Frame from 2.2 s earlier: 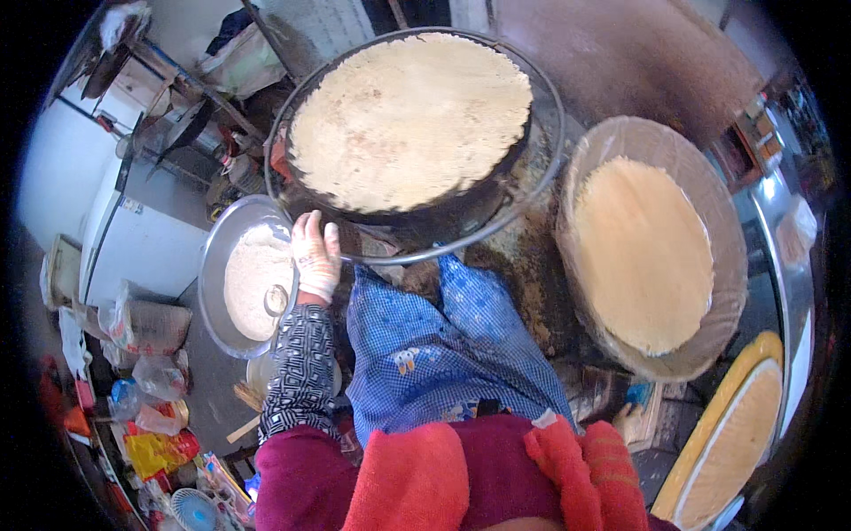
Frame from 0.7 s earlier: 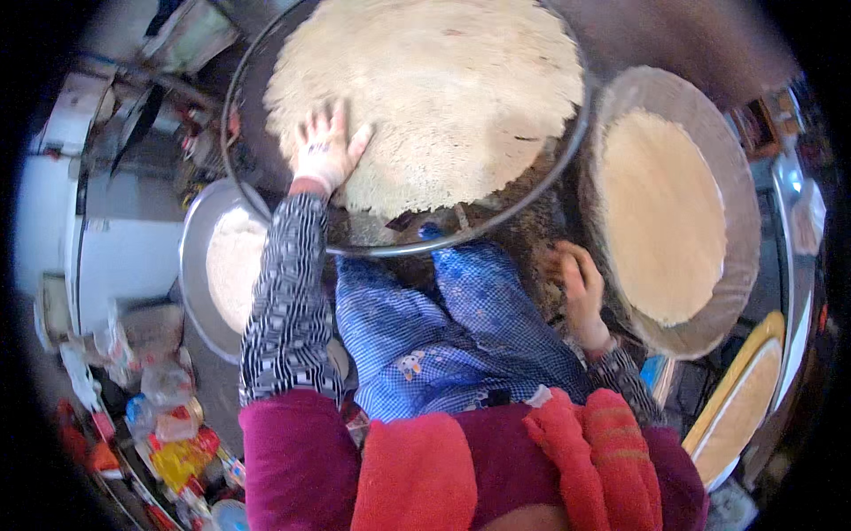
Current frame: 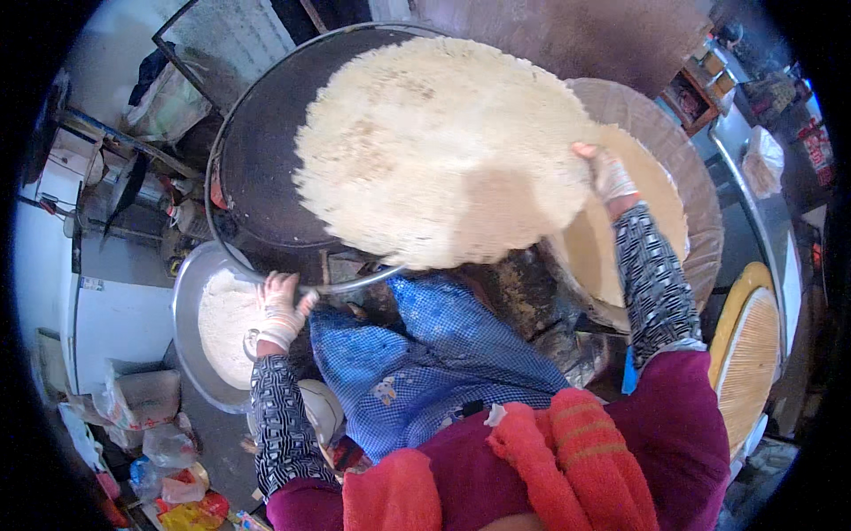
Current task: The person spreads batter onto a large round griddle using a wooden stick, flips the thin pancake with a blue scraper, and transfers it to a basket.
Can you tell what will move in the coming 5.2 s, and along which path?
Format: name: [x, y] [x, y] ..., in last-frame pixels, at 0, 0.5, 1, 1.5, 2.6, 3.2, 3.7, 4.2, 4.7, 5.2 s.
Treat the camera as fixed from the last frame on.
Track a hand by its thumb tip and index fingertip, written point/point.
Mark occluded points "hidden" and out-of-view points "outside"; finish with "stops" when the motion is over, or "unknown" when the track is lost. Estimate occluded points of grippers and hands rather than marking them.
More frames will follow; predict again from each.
large thin cooked pancake: [441, 149] [726, 168] [625, 202] [618, 209] [619, 228] stops
long flat wooden spreading stick: hidden hidden [264, 416] hidden [320, 466] [266, 332] [291, 307] [281, 303] [282, 320] [311, 360]
metal ladle with blue handle: [250, 350] [250, 350] [250, 350] [250, 350] [250, 350] [250, 350] [257, 356] [255, 326] [280, 367] [290, 384]
left hand: [315, 296]/[296, 274] [389, 286]/[369, 273] [360, 300]/[343, 292] [284, 297]/[283, 300] [410, 517]/[404, 508] [281, 412]/[303, 399] [275, 371]/[277, 366] [268, 358]/[262, 343] [293, 381]/[297, 381] [302, 409]/[307, 411]
right hand: [585, 152]/[575, 148] [732, 51]/[740, 58] [564, 231]/[566, 230] [550, 246]/[552, 248] [350, 469]/[344, 464] [413, 397]/[403, 365] [377, 371]/[381, 375] [372, 373]/[378, 377] [366, 378]/[372, 380] [405, 389]/[407, 401]

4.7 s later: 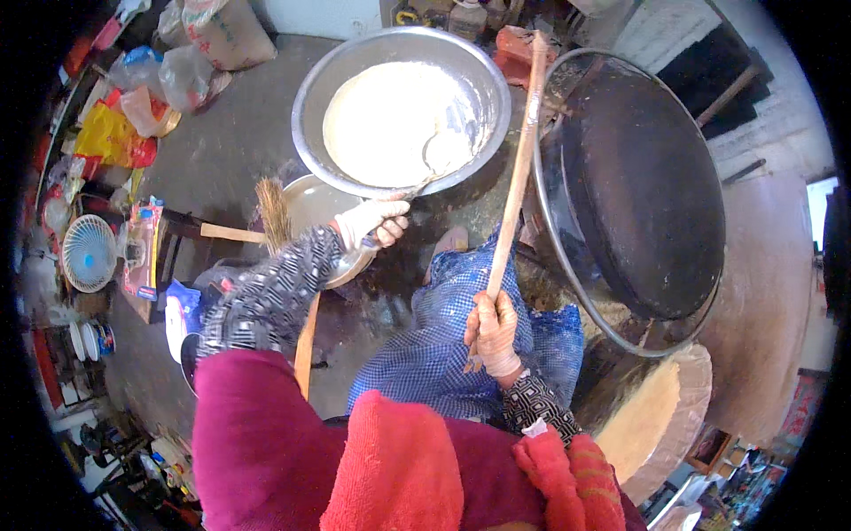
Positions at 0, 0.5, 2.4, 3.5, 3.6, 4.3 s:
long flat wooden spreading stick: [519, 186] [523, 251] [595, 222] [645, 234] [638, 222] [663, 245]
metal ladle with blue handle: [423, 183] [405, 201] [355, 141] [387, 208] stops
left hand: [410, 203]/[409, 206] [378, 226]/[380, 233] [338, 176]/[337, 154] [558, 293]/[574, 256] stops
right hand: [482, 295]/[480, 300] [508, 346]/[488, 350] [593, 294]/[594, 298] [628, 299]/[626, 299] [627, 301]/[626, 300] [643, 302]/[643, 308]

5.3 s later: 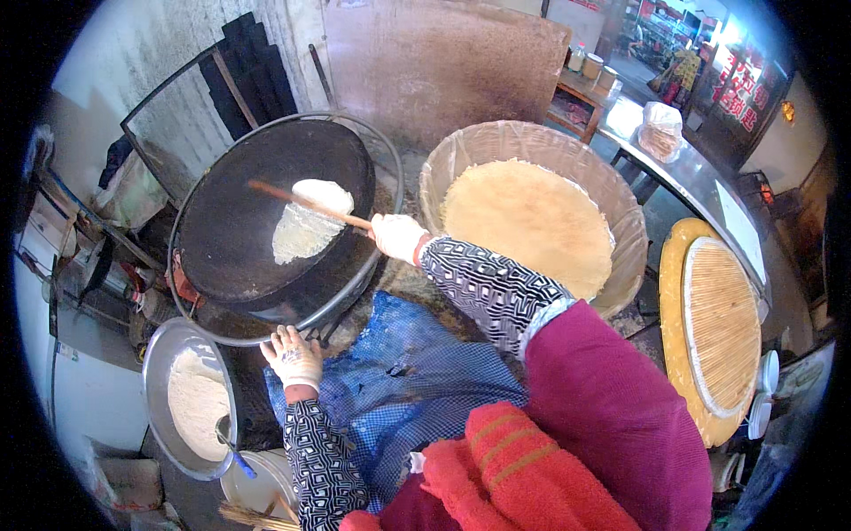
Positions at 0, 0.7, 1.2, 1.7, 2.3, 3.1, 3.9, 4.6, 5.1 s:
round black griddle with metal ring: [275, 212] [286, 210] [266, 227] [271, 237] stops
long flat wooden spreading stick: [319, 208] [341, 204] [315, 228] [350, 192] [355, 188] [346, 199] [332, 206] [347, 204] [326, 207]
left hand: [314, 343]/[288, 327] [322, 335]/[295, 321] [329, 333]/[301, 318] [307, 331]/[292, 323] [277, 335]/[270, 327] [312, 329]/[305, 322] [335, 323]/[319, 308] [305, 330]/[290, 321] [297, 332]/[277, 325]
right hand: [379, 230]/[385, 228] [393, 231]/[400, 232] [388, 232]/[397, 229] [407, 212]/[416, 208] [412, 213]/[421, 207] [403, 219]/[414, 216] [395, 221]/[404, 216] [405, 221]/[417, 214] [390, 222]/[401, 216]

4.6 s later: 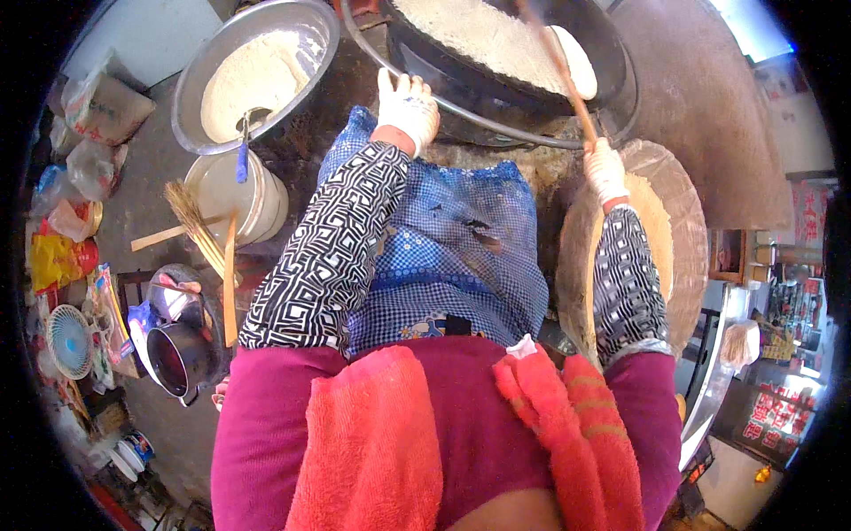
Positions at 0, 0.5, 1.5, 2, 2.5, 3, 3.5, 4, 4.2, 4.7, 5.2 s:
round black griddle with metal ring: [505, 24] [499, 22] [504, 25] [489, 18] [518, 24] [531, 17] [520, 20] [519, 23] [526, 18] [518, 14] [507, 15]
long flat wooden spreading stick: [564, 77] [551, 60] [555, 70] [566, 58] [584, 80] [534, 73] [560, 60] [566, 69] [547, 75] [560, 57] [569, 63]
left hand: [431, 111]/[425, 90] [421, 105]/[409, 82] [423, 100]/[421, 81] [446, 121]/[445, 102] [428, 108]/[422, 90] [425, 119]/[419, 89] [424, 136]/[418, 99] [393, 109]/[383, 80] [444, 137]/[437, 106] [434, 127]/[428, 93] [419, 112]/[401, 78]
right hand: [586, 141]/[597, 148] [581, 128]/[589, 135] [584, 139]/[594, 146] [590, 129]/[598, 136] [596, 140]/[602, 150] [568, 139]/[573, 143] [577, 127]/[578, 134] [579, 131]/[583, 138] [576, 139]/[578, 146] [590, 132]/[596, 138] [584, 129]/[594, 135]

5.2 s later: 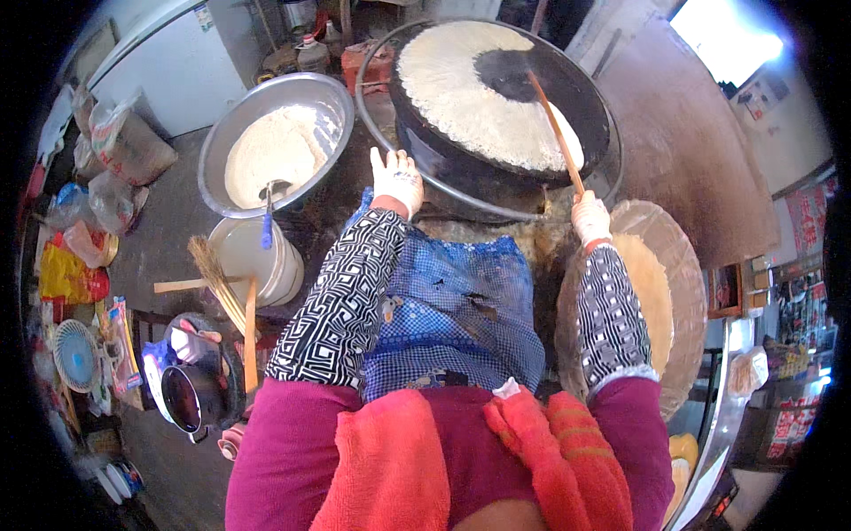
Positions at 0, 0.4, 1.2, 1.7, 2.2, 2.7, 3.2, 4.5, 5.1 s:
round black griddle with metal ring: [503, 100] [507, 104] [496, 85] [477, 91] [458, 86] [471, 92] [496, 118] [467, 92] [470, 91]
long flat wooden spreading stick: [560, 138] [554, 140] [567, 120] [560, 123] [531, 120] [549, 124] [561, 130] [551, 126] [546, 125]
left hand: [427, 193]/[411, 161] [457, 207]/[459, 183] [447, 171]/[439, 153] [447, 185]/[441, 168] [392, 165]/[390, 150] [457, 205]/[458, 180] [438, 195]/[438, 172] [438, 195]/[438, 173] [418, 178]/[412, 162]
right hand: [575, 200]/[585, 204] [583, 207]/[591, 210] [582, 176]/[590, 179] [584, 182]/[590, 184] [552, 178]/[561, 182] [570, 182]/[580, 188] [579, 189]/[588, 194] stops

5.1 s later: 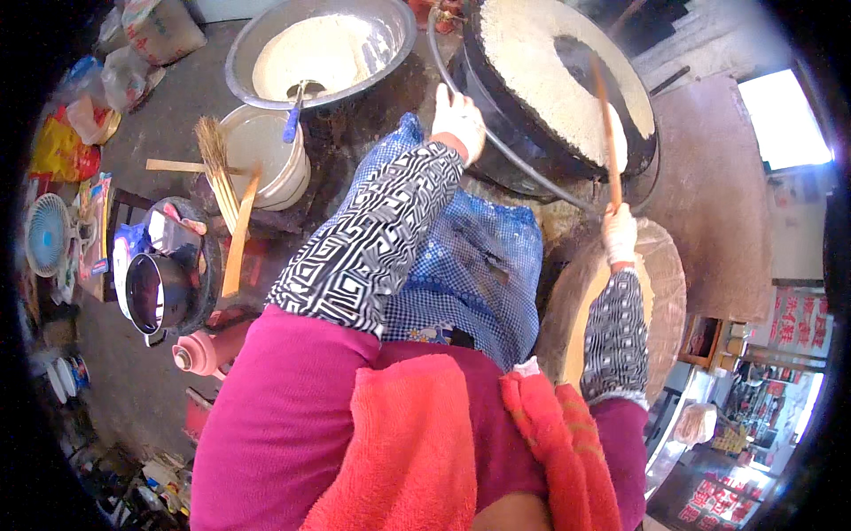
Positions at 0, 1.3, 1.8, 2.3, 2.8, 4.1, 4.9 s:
long flat wooden spreading stick: [610, 139] [601, 144] [618, 149] [619, 153] [592, 142] [598, 143] [592, 133]
left hand: [481, 131]/[480, 115] [506, 152]/[505, 135] [488, 137]/[490, 122] [528, 179]/[526, 158] [499, 152]/[501, 137] [483, 142]/[489, 123] [436, 84]/[443, 69]

